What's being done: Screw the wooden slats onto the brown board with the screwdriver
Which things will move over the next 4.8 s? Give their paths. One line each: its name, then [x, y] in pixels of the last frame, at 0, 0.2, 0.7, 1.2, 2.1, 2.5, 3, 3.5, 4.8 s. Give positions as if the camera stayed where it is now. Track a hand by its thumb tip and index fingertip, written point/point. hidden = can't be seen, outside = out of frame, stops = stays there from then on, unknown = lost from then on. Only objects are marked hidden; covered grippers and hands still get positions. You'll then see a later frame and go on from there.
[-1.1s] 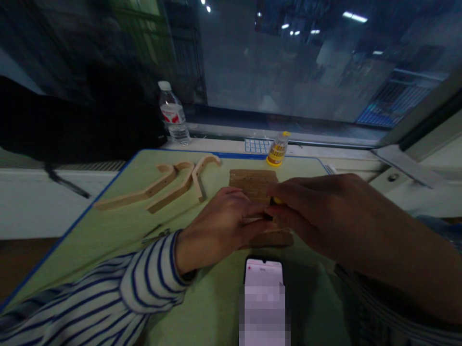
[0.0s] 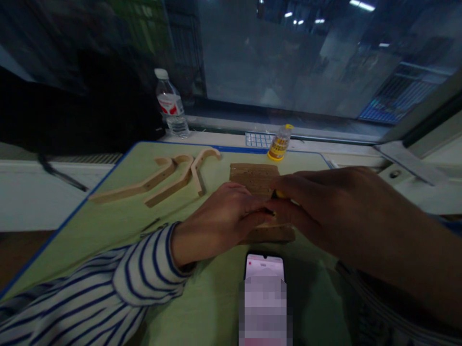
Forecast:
yellow and black screwdriver: [278, 196] [279, 195] [349, 189] [313, 230] [313, 257] stops
brown wooden board: [258, 192] [258, 192] [258, 192] [258, 192] [261, 207] [260, 207] [254, 208] stops
curved wooden slat with two holes: [269, 222] [269, 222] [269, 222] [260, 220] [232, 209] [234, 200] [229, 199] [224, 203] [221, 203]
left hand: [275, 217]/[278, 221] [275, 219]/[279, 220] [236, 217]/[234, 183] [229, 219]/[229, 203] [223, 224]/[219, 196] [226, 233]/[224, 199] [224, 236]/[221, 205] [222, 239]/[216, 212] [168, 190]/[173, 190]
right hand: [286, 208]/[284, 208] [282, 207]/[285, 207] [350, 205]/[353, 185] [314, 243]/[309, 229] [255, 263]/[243, 228] [297, 209]/[295, 193] [289, 212]/[287, 197] [287, 215]/[284, 201] [291, 218]/[284, 202]

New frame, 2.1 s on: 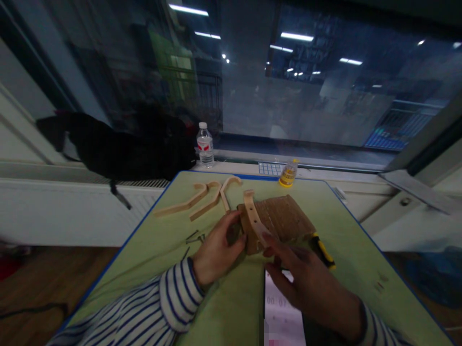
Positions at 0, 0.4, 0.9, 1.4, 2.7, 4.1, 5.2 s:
brown wooden board: [277, 223] [275, 225] [270, 226] [268, 228] [270, 226] stops
curved wooden slat with two holes: [256, 222] [255, 218] [251, 216] [248, 219] [247, 218] stops
curved wooden slat with two holes: [224, 191] [224, 191] [224, 191] [224, 191] [224, 191] [228, 176] [276, 219]
left hand: [247, 237]/[243, 213] [249, 246]/[246, 216] [247, 248]/[244, 222] [245, 251]/[240, 228] [206, 208]/[208, 208] [224, 202]/[228, 198] [243, 247]/[245, 211]
right hand: [275, 267]/[265, 238] [307, 228]/[305, 214] [301, 231]/[298, 218] [299, 233]/[296, 221] [303, 235]/[296, 221] [246, 168]/[236, 157] [272, 192]/[268, 191]

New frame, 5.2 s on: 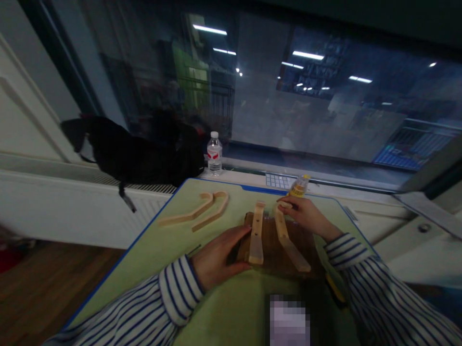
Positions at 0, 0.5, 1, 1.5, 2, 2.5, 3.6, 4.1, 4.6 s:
curved wooden slat with two holes: [257, 234] [256, 234] [259, 218] [263, 213] [262, 212] [266, 213] stops
curved wooden slat with two holes: [284, 238] [270, 237] [265, 231] [266, 225] [265, 226] [264, 226] [264, 233] stops
left hand: [247, 267]/[252, 228] [244, 263]/[251, 232] [240, 238]/[244, 223] [253, 247]/[255, 217] [253, 253]/[256, 223] [250, 239]/[256, 220] [255, 236]/[254, 221] [253, 235]/[252, 222] [252, 234]/[252, 220]
right hand: [281, 207]/[277, 206] [276, 213]/[272, 209] [287, 217]/[283, 210] [290, 217]/[289, 205] [290, 220]/[289, 206] [291, 229]/[293, 210] [296, 240]/[293, 221] stops

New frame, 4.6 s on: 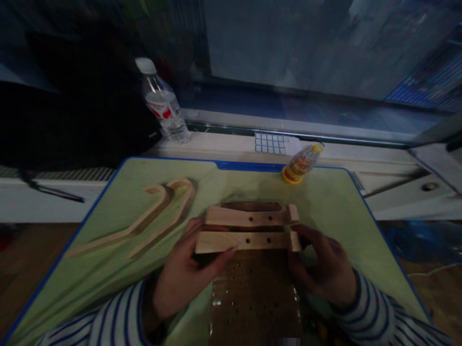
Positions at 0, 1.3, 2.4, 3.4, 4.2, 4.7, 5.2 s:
brown wooden board: [255, 278] [255, 278] [255, 278] [264, 287] [260, 278] [256, 278] [255, 288]
curved wooden slat with two holes: [252, 218] [252, 218] [252, 218] [239, 225] [214, 248] [215, 250] [213, 270]
curved wooden slat with two holes: [248, 241] [249, 240] [249, 234] [244, 238] [237, 239] [242, 246] [242, 260]
left hand: [229, 249]/[227, 231] [231, 249]/[228, 236] [186, 201]/[210, 188] [200, 221]/[210, 215] [186, 258]/[203, 240] [192, 290]/[208, 253] [197, 332]/[204, 281]
right hand: [295, 253]/[292, 230] [294, 251]/[292, 226] [295, 285]/[298, 253] [291, 292]/[291, 254] [303, 267]/[295, 235] [296, 276]/[286, 245] [298, 273]/[287, 244]

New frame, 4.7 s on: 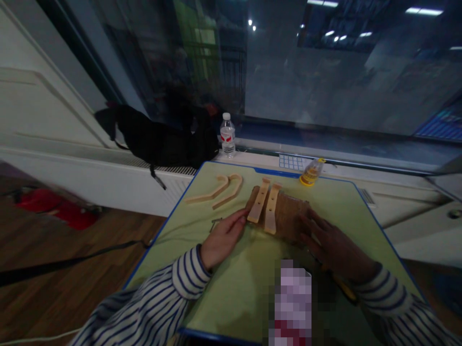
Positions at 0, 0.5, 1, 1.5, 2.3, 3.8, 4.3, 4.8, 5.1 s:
curved wooden slat with two holes: [258, 203] [258, 210] [258, 211] stops
curved wooden slat with two holes: [271, 210] [272, 216] stops
small dark screw: hidden hidden hidden hidden hidden [266, 195] [282, 189] [284, 185] [282, 191]
left hand: [247, 219]/[252, 210] [248, 240]/[250, 223] [252, 239]/[254, 217] [239, 232]/[241, 213] [231, 225]/[233, 227] [265, 195]/[266, 193] [265, 175]/[264, 171] [267, 192]/[275, 181] [269, 194]/[276, 185]
right hand: [306, 239]/[300, 217] [308, 238]/[300, 216] [278, 241]/[269, 220] [278, 238]/[268, 219] [284, 256]/[275, 217] [271, 205]/[264, 197] [285, 199]/[280, 181] [289, 185]/[290, 181] [288, 193]/[284, 191]

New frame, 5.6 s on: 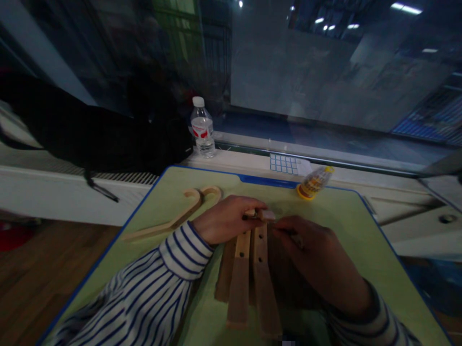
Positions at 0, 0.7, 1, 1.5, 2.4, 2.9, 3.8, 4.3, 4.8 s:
small dark screw: [271, 228] hidden hidden hidden [266, 243] [262, 241] hidden hidden [262, 240]
left hand: [262, 223]/[270, 213] [261, 220]/[269, 212] [265, 219]/[270, 215] [254, 220]/[267, 217] [252, 223]/[267, 222] [257, 224]/[269, 223] [259, 224]/[270, 222] [259, 225]/[271, 223] [262, 224]/[270, 207]
right hand: [280, 234]/[273, 231] [279, 236]/[273, 241] [282, 237]/[271, 238] [284, 240]/[272, 240] [281, 251]/[272, 255] [273, 255]/[265, 257] [268, 257]/[264, 264] [269, 256]/[262, 259] [294, 258]/[284, 260]

